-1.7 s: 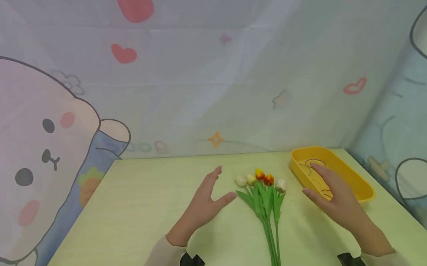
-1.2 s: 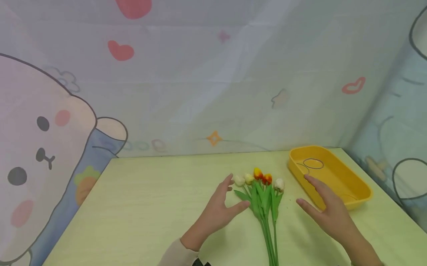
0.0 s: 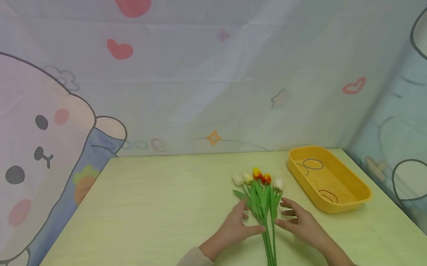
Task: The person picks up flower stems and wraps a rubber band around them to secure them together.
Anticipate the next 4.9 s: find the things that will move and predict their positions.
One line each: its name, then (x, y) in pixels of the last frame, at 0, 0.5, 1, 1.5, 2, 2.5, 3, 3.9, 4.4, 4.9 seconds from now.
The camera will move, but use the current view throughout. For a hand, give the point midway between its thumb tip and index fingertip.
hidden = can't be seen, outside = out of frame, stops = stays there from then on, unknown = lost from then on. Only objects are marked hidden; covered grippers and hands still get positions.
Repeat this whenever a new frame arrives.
bunch of artificial tulips: (264, 211) (264, 211) (264, 212) (264, 212) (264, 211) (264, 211) (264, 209) (247, 190) (241, 189) (239, 189)
left hand: (252, 205) (255, 210) (258, 212) (258, 212) (261, 214) (263, 215) (258, 214) (252, 196) (247, 192) (248, 192)
right hand: (272, 203) (271, 212) (267, 214) (265, 214) (265, 213) (264, 213) (263, 210) (258, 206) (249, 213) (249, 215)

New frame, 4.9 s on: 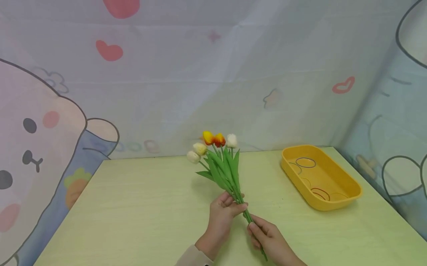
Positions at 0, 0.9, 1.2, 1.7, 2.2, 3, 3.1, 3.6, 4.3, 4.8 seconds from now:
bunch of artificial tulips: (233, 189) (230, 189) (227, 190) (225, 190) (222, 186) stops
left hand: (241, 192) (241, 192) (238, 192) (236, 192) (233, 189) stops
right hand: (242, 214) (244, 212) (243, 213) (242, 215) (252, 203) (303, 163) (306, 164) (310, 174) (306, 180) (305, 185)

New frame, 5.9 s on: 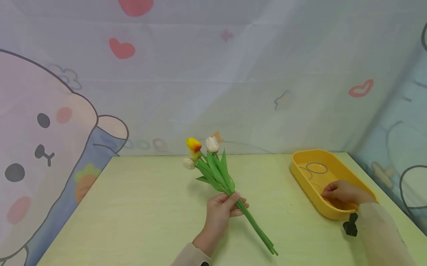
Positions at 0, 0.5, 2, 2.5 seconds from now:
bunch of artificial tulips: (228, 190) (228, 189) (213, 177) (197, 171)
red rubber band: (330, 202) (326, 196) (309, 192) (290, 206)
left hand: (238, 191) (239, 190) (227, 180) (210, 170)
right hand: (315, 192) (315, 185) (296, 175) (280, 191)

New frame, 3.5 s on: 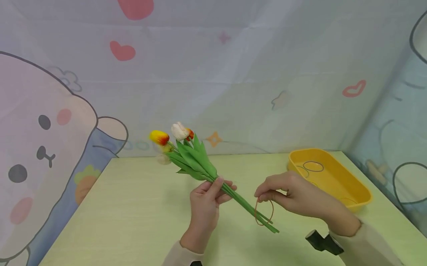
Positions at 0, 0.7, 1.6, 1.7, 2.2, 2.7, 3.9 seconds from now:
bunch of artificial tulips: (210, 177) (226, 183) (228, 180) (226, 179) (220, 177) (195, 170) (190, 170)
red rubber band: (264, 211) (257, 206) (256, 197) (256, 198) (251, 204) (229, 194) (219, 192)
left hand: (224, 176) (239, 185) (240, 188) (237, 187) (223, 187) (205, 168) (205, 168)
right hand: (255, 196) (247, 190) (260, 178) (264, 180) (273, 189) (234, 203) (214, 213)

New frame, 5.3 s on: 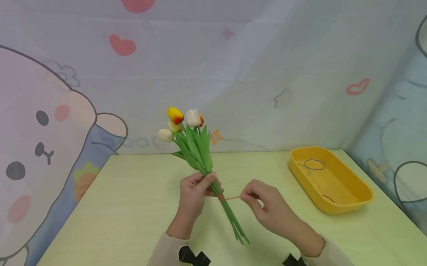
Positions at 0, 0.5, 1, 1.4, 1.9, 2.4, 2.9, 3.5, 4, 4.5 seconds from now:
bunch of artificial tulips: (205, 168) (202, 172) (209, 178) (215, 181) (219, 186) (219, 186) (220, 185) (223, 185) (230, 186) (228, 183)
red rubber band: (225, 198) (217, 202) (218, 207) (222, 209) (224, 208) (225, 209) (228, 214) (231, 214) (236, 217) (237, 218)
left hand: (217, 175) (209, 172) (213, 176) (219, 179) (223, 182) (224, 182) (225, 183) (227, 185) (234, 190) (235, 188)
right hand: (237, 196) (242, 218) (238, 232) (236, 237) (235, 243) (236, 240) (238, 231) (237, 217) (240, 207) (238, 213)

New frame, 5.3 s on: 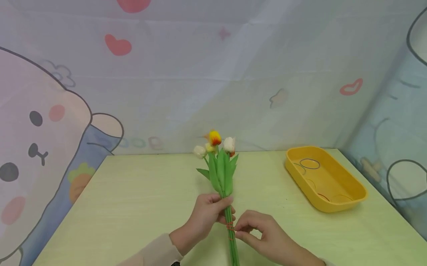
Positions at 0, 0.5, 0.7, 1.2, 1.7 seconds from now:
bunch of artificial tulips: (224, 194) (214, 203) (209, 203) (204, 204) (203, 206)
red rubber band: (230, 227) (217, 234) (212, 234) (206, 232) (204, 232)
left hand: (232, 198) (220, 205) (216, 207) (210, 206) (209, 207)
right hand: (232, 228) (262, 202) (281, 189) (308, 183) (312, 189)

